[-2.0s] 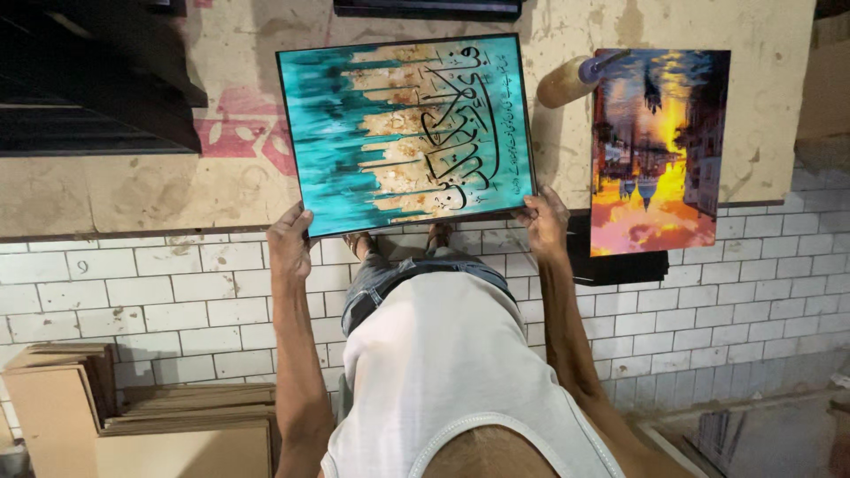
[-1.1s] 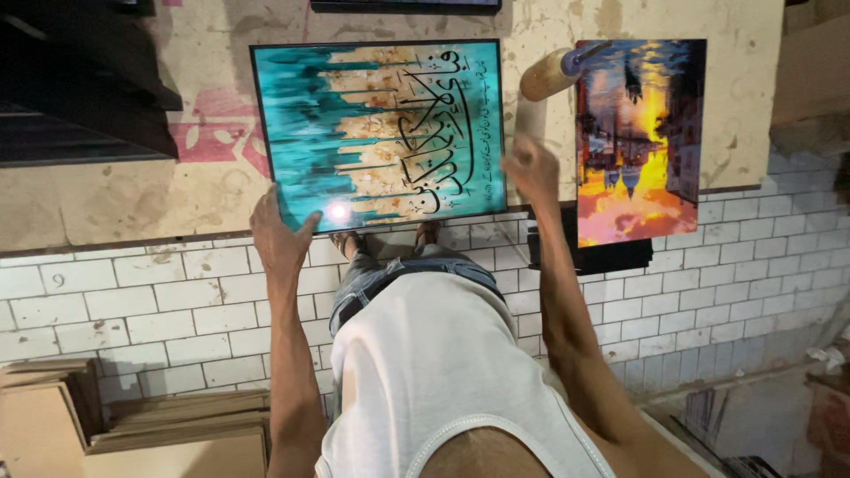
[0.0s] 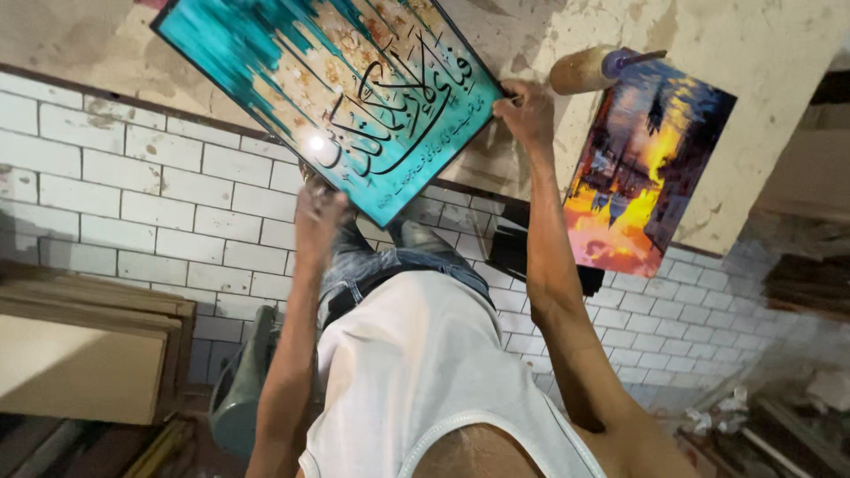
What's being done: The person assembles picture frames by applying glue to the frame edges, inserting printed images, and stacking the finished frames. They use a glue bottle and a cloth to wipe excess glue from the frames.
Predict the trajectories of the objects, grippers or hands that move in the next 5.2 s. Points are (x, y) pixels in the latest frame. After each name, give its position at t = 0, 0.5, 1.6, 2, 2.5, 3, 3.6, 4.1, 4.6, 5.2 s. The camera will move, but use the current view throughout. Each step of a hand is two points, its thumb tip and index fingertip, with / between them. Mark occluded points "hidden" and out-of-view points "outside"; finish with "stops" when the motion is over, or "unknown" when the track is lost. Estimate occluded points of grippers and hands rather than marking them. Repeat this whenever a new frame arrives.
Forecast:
framed turquoise calligraphy picture: (339, 69) (331, 66) (339, 62) (344, 66) (368, 90) (375, 106) (371, 119) outside outside outside
left hand: (340, 193)/(313, 174) (367, 210)/(325, 182) (236, 73)/(146, 20) (220, 42)/outside (245, 123)/(198, 92) (246, 152)/(223, 134) (258, 206)/(243, 179) (222, 66)/(197, 13) outside outside
right hand: (495, 99)/(505, 77) (483, 100)/(488, 84) (484, 115)/(500, 99) (402, 223)/(398, 214) (430, 231)/(424, 218) (452, 230)/(451, 211) (481, 225)/(480, 190) (519, 151)/(522, 111) (656, 68)/(662, 25) outside

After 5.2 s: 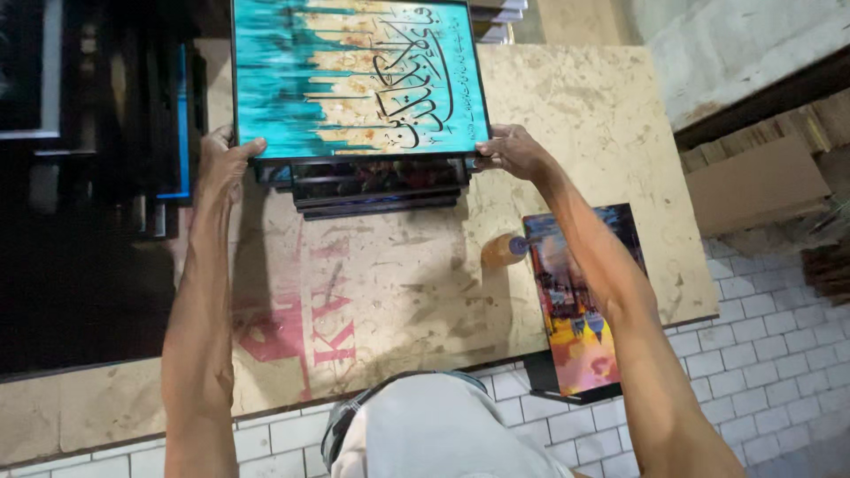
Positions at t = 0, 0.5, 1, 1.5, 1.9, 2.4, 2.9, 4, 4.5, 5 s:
framed turquoise calligraphy picture: (359, 74) (363, 90) (366, 103) stops
glue bottle with blue nozzle: (505, 250) (505, 250) (505, 250) (502, 248) (506, 248) (509, 301) (572, 281) (475, 305) (346, 352) (341, 340)
black picture frame: hidden hidden hidden hidden (28, 290) (80, 388) outside (385, 295) (385, 297) (391, 302)
left hand: (269, 139)/(265, 119) (275, 156)/(265, 143) (100, 302)/(87, 305) outside (95, 290)/(66, 294) (117, 370)/(76, 357) (376, 401)/(380, 380) (328, 384)/(287, 391) (342, 377)/(313, 364) (336, 368)/(298, 356)
right hand: (482, 148)/(472, 139) (481, 156)/(481, 144) (575, 259)/(562, 260) (520, 242)/(482, 239) (524, 232)/(503, 222) (531, 290)/(507, 274) (591, 271)/(562, 252) (486, 297)/(492, 297) (371, 333)/(369, 321) (363, 327)/(355, 301)

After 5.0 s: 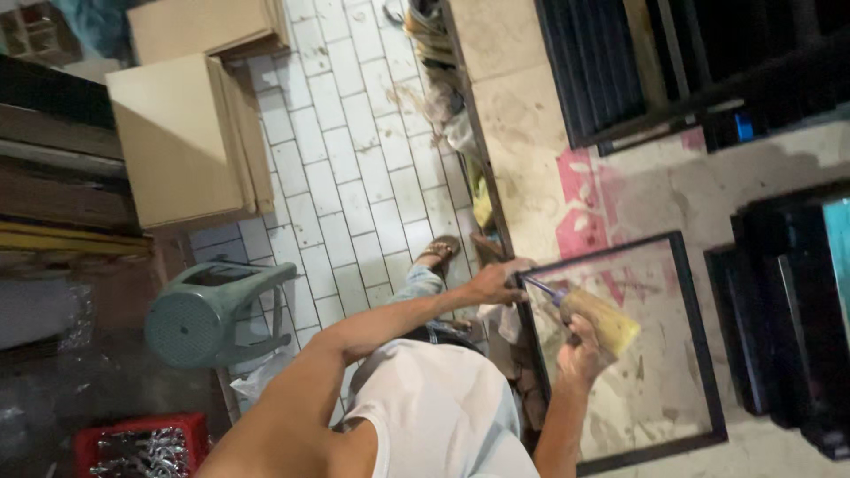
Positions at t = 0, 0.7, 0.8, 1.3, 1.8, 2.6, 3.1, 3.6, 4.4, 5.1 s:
glue bottle with blue nozzle: (598, 320) (741, 302) (739, 299) (720, 443) (691, 450) (609, 426) (584, 315) outside outside outside
black picture frame: (622, 356) (618, 349) (620, 349) (612, 345) (595, 335) (600, 351) (611, 358) (612, 342) (620, 336) (620, 336)
left hand: (531, 298)/(536, 259) (512, 308)/(522, 273) (508, 308)/(519, 274) (503, 299)/(498, 269) (500, 284)/(493, 262) (507, 293)/(499, 267) (495, 271)/(504, 270) (505, 294)/(495, 265) (534, 374)/(548, 356) outside
right hand: (577, 321)/(602, 309) (740, 307)/(748, 291) (715, 288)/(753, 293) (693, 420)/(738, 445) (672, 439)/(721, 448) (582, 424)/(609, 411) (550, 314)/(581, 306) outside outside outside

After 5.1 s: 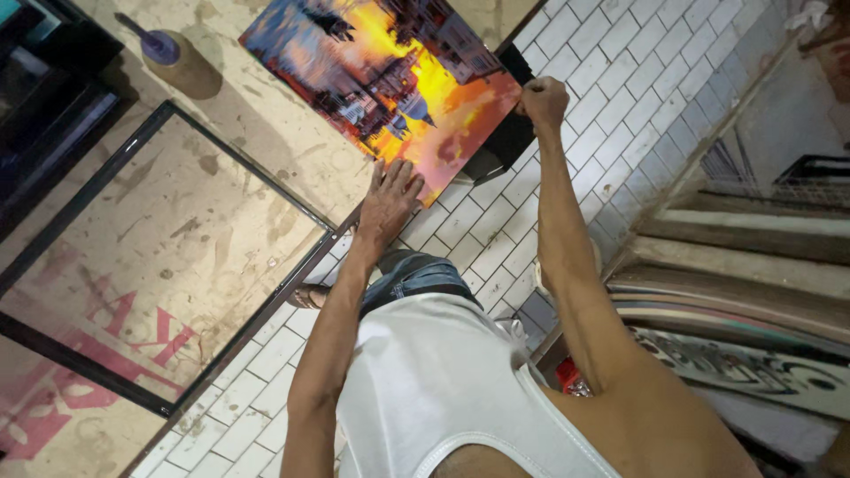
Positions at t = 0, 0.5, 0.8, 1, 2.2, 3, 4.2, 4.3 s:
sunset canal print: (388, 77) (382, 86) (403, 83) (402, 60) (181, 264) (178, 248) (189, 228) (188, 231)
black picture frame: (159, 259) (159, 259) (159, 259) (159, 259) (159, 259) (173, 251) (186, 231) (185, 234)
left hand: (423, 206)/(422, 172) (425, 203)/(421, 167) (425, 200)/(425, 165) (439, 184)/(435, 153) (147, 362)/(97, 360) (160, 342)/(113, 352) (208, 354)/(210, 341) (209, 357)/(210, 345)
right hand: (523, 79)/(518, 82) (522, 79)/(516, 84) (535, 60)/(541, 69) (481, 98)/(470, 84) (262, 183)/(241, 146) (273, 178)/(273, 145) (342, 165)/(334, 161) (342, 167)/(337, 165)

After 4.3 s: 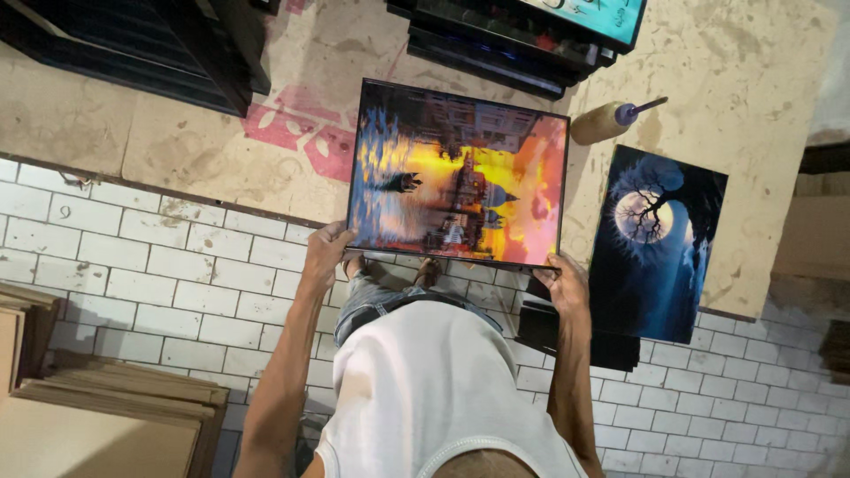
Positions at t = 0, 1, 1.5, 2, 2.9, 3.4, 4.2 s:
glue bottle with blue nozzle: (602, 123) (602, 123) (602, 123) (602, 123) (594, 130) (598, 172) (779, 298)
sunset canal print: (458, 174) outside outside outside (558, 0) stops
black picture frame: (458, 174) outside outside outside outside stops
black picture frame: hidden hidden hidden hidden hidden outside (401, 184)
left hand: (355, 231)/(358, 225) (396, 98)/(378, 77) (463, 31)/(442, 20) (476, 29)/(454, 18) (442, 24)/(425, 24) (183, 1)/outside (418, 304)/(440, 283)
right hand: (553, 256)/(549, 250) outside outside unknown

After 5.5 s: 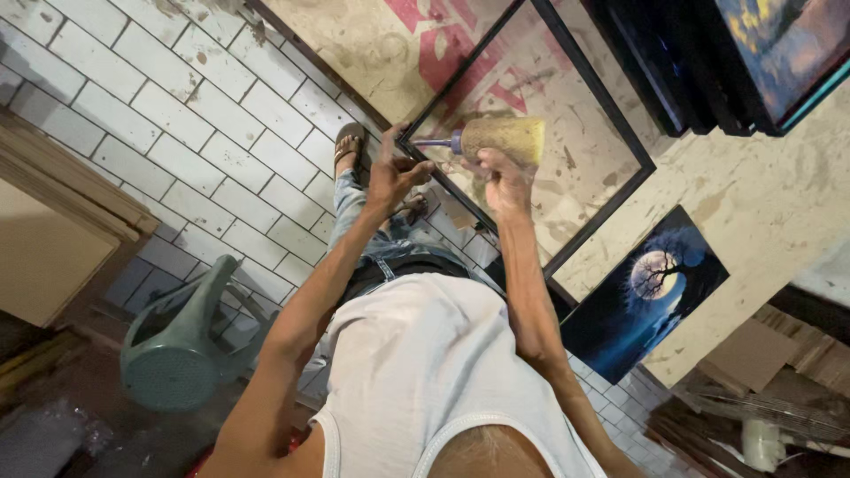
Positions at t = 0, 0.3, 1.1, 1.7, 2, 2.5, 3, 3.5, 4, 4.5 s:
glue bottle with blue nozzle: (501, 139) (486, 149) (589, 55) (612, 112) (683, 198) (625, 205) (543, 301) (617, 210) (573, 266) (463, 101)
black picture frame: (527, 139) (527, 138) (530, 134) (527, 137) (527, 142) (520, 144) (520, 148) (516, 152) (520, 158) (521, 162)
left hand: (430, 165)/(405, 125) (429, 169)/(405, 128) (427, 174)/(405, 138) (420, 172)/(394, 140) (414, 166)/(393, 154) (410, 166)/(401, 151) (415, 169)/(402, 154) (416, 167)/(402, 155) (417, 169)/(405, 158) (383, 144)/(404, 152)
right hand: (489, 155)/(496, 143) (472, 165)/(488, 140) (559, 62)/(590, 45) (575, 111)/(614, 103) (644, 184)/(685, 182) (593, 204)/(626, 184) (520, 298)/(545, 275) (592, 212)/(620, 188) (544, 268)/(567, 249) (437, 131)/(457, 98)

